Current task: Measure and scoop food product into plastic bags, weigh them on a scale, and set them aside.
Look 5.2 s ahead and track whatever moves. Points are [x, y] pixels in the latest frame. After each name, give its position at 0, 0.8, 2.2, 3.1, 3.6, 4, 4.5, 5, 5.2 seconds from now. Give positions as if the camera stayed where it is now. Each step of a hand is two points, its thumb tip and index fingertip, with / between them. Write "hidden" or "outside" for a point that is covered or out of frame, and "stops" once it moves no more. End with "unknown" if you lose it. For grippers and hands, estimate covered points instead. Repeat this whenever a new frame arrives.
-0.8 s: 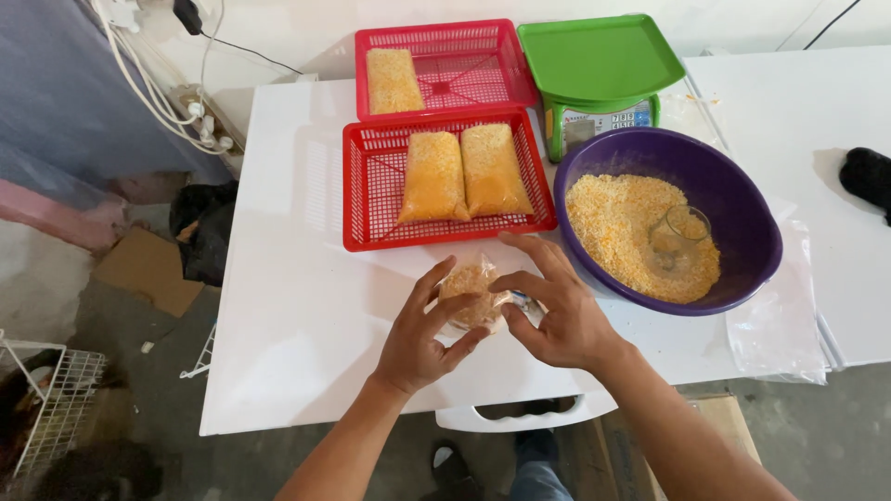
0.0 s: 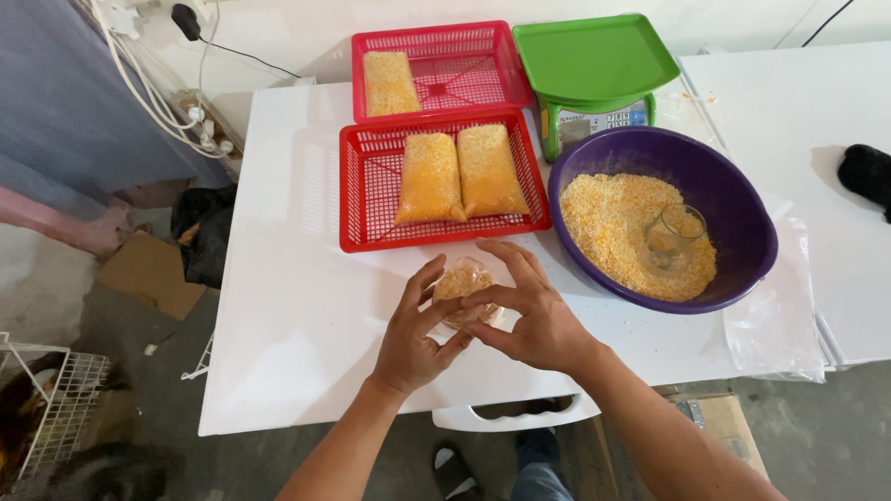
right hand: [469, 332]/[464, 305] [473, 316]/[469, 306] [465, 328]/[479, 316] [474, 333]/[470, 308] [477, 293]/[476, 255] [466, 286]/[463, 275] [472, 282]/[466, 272] [455, 298]/[459, 264] [456, 284]/[463, 270]

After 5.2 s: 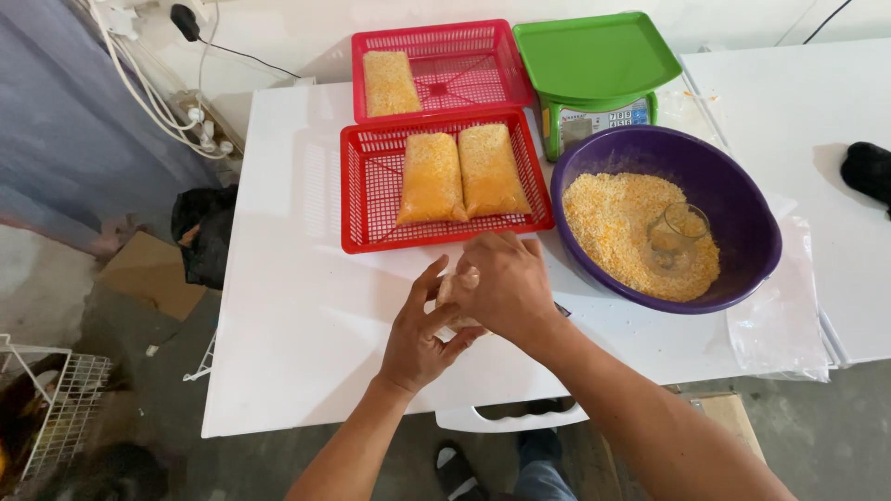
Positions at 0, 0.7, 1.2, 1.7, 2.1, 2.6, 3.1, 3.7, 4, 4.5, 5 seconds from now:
right hand: [457, 284]/[465, 270] [469, 283]/[464, 255] [471, 288]/[458, 272] [471, 284]/[467, 259] [455, 277]/[462, 271] [460, 285]/[459, 260] [473, 296]/[466, 238] [465, 282]/[455, 270] [468, 279]/[455, 271] [473, 286]/[460, 268] [475, 295]/[464, 277]

